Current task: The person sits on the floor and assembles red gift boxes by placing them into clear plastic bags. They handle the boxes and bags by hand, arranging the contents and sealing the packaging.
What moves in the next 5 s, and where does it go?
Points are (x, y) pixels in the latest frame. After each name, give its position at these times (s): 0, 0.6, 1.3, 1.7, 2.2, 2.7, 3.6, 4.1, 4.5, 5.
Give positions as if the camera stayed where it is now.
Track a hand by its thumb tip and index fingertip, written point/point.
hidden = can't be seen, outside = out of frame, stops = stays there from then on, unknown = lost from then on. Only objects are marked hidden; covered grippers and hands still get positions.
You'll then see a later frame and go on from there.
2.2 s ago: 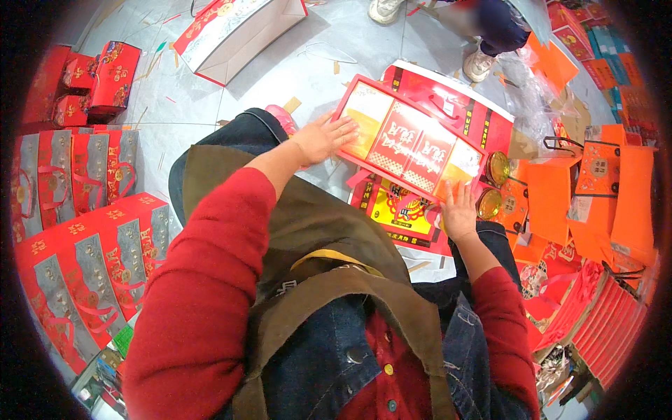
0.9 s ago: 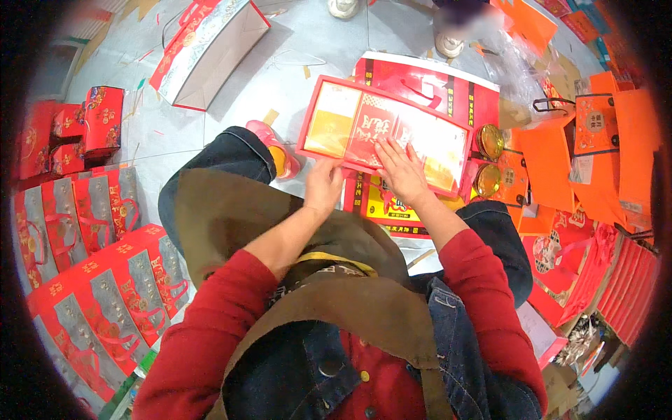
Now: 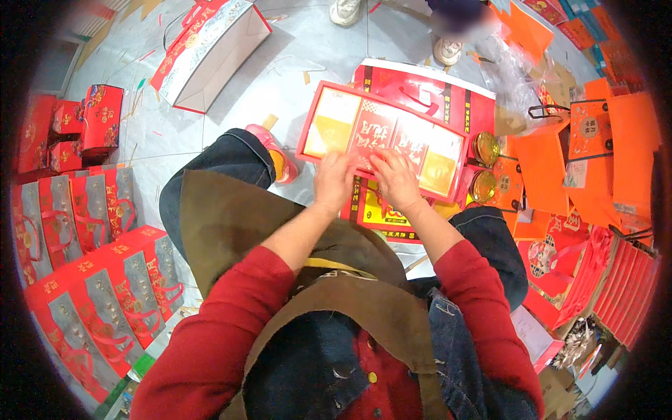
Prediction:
red and grey gift box with ribbon handles: (382, 142) (382, 141) (379, 140) (380, 140) (378, 139) (376, 139) (383, 156) (383, 138) (344, 98) (264, 40)
left hand: (352, 166)/(350, 155) (354, 168)/(363, 154) (340, 165)/(359, 147) (343, 176)/(360, 147) (344, 183)/(363, 159) (340, 185)/(362, 160) (318, 130)/(301, 129) (308, 132)/(306, 125) (177, 115)/(194, 107) (112, 149)/(137, 123)
right hand: (378, 173)/(374, 155) (369, 182)/(367, 173) (359, 164)/(356, 161) (366, 169)/(364, 175) (452, 189)/(449, 195) (447, 191)/(445, 193) (454, 166)/(466, 170) (454, 167)/(452, 166) (468, 88)/(463, 96) outside

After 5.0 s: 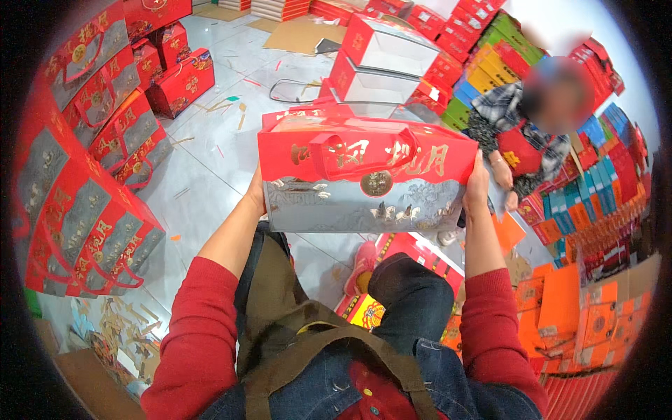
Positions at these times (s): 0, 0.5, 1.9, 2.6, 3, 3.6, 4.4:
red and grey gift box with ribbon handles: (365, 171) (335, 118) (319, 108) stops
left hand: (271, 146)/(296, 153) (274, 89)/(290, 100) unknown
right hand: (480, 152)/(462, 151) (396, 82)/(391, 90) (404, 182)/(404, 170) unknown

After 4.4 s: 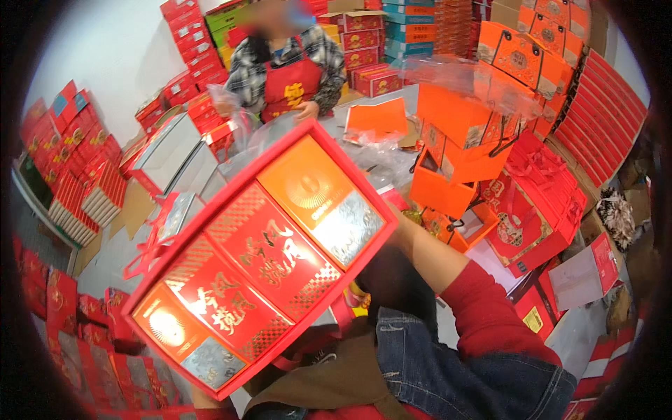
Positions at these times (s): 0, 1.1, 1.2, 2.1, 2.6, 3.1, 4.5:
red and grey gift box with ribbon handles: (262, 257) (319, 274) (325, 273) (327, 269) (322, 266) (310, 269) (310, 269)
clear plastic sheet: (462, 84) (462, 84) (462, 84) (484, 80) (478, 37) (312, 160) (311, 201)
left hand: (181, 342)/(193, 329) (268, 285)/(266, 287) (276, 291)/(274, 292) (296, 306)/(291, 303) (301, 275)/(297, 273) (263, 227)/(277, 226) (275, 208)/(274, 200)
right hand: (356, 204)/(338, 193) (548, 74)/(550, 72) (558, 98)/(562, 104) (544, 79)/(545, 80) (544, 8)/(537, 8) (408, 102)/(398, 104) (322, 175)/(312, 159)

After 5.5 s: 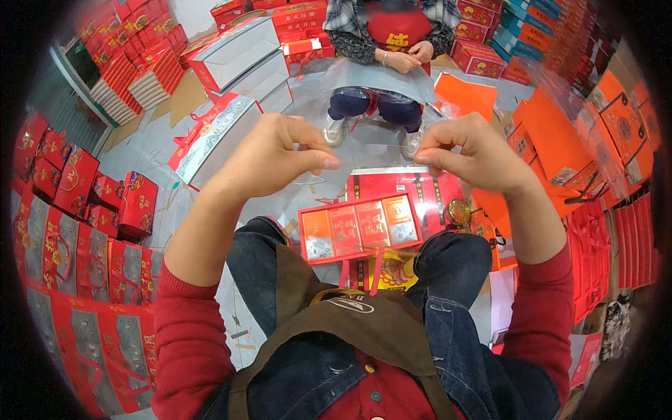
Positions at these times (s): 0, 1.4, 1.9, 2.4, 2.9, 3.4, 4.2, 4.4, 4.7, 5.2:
clear plastic sheet: (373, 173) (360, 141) (376, 105) (377, 129) (373, 135) (368, 136) (372, 168) (363, 164) (369, 155) (334, 141)
left hand: (330, 166)/(322, 159) (256, 89)/(232, 43) (342, 131)/(345, 53) (333, 134)/(350, 71) (329, 140)/(341, 110) (336, 144)/(334, 124) (355, 151)/(348, 148) (340, 147)/(326, 149) (334, 146)/(316, 135) (236, 98)/(235, 104)
right hand: (426, 160)/(429, 160) (432, 122)/(425, 125) (445, 114)/(436, 100) (450, 128)/(430, 69) (433, 141)/(417, 112) (425, 127)/(417, 131) (398, 140)/(397, 138) (401, 142)/(403, 143) (383, 138)/(390, 136) (456, 128)/(466, 89)

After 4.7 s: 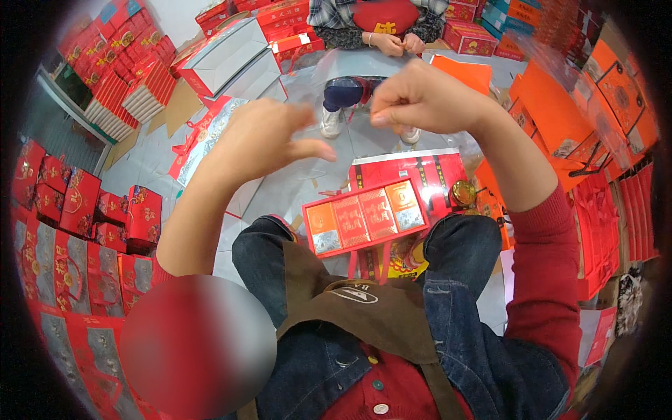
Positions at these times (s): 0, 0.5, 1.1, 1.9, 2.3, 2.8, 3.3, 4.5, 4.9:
clear plastic sheet: (362, 142) (326, 132) (256, 188) (313, 182) (368, 194) (373, 229) (377, 229) (389, 229) (387, 235)
left hand: (327, 137)/(307, 127) (222, 100)/(222, 106) (163, 191)/(146, 155) (244, 209)/(228, 158) (312, 194)/(315, 165) (311, 188)/(325, 192) (322, 272)/(338, 200) (366, 211)/(371, 202) (366, 210)/(378, 208)
right hand: (375, 123)/(382, 121) (450, 106)/(457, 67) (357, 124)/(352, 87) (399, 138)/(391, 114) (415, 135)/(403, 109) (452, 169)/(443, 135) (464, 179)/(454, 139) (443, 186)/(438, 170) (442, 170)/(439, 175)

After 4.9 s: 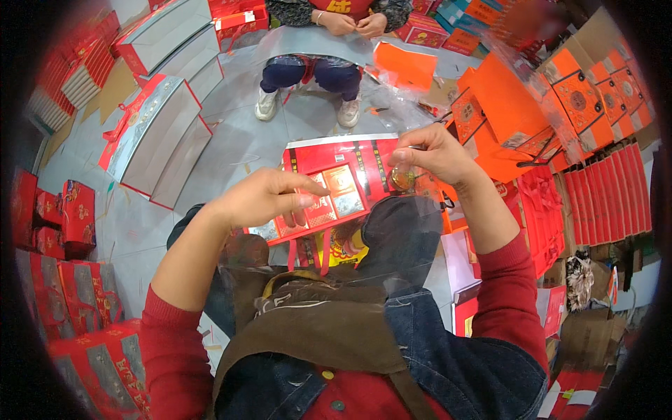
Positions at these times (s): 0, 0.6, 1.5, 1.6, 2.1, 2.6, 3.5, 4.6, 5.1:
clear plastic sheet: (336, 226) (310, 227) (308, 228) (311, 226) (306, 213) stops
left hand: (312, 200)/(324, 196) (251, 215)/(265, 206) (216, 188)/(221, 176) (217, 190)/(217, 181) (237, 203)/(241, 210) (247, 214)/(244, 217) (245, 219)/(243, 224) (245, 222)/(244, 224) (251, 228)/(245, 230)
right hand: (396, 155)/(391, 161) (423, 154)/(433, 164) (417, 141)/(416, 149) (400, 138)/(397, 143) (359, 166)/(360, 161) (352, 176)/(357, 169) (355, 178)/(360, 177) stops

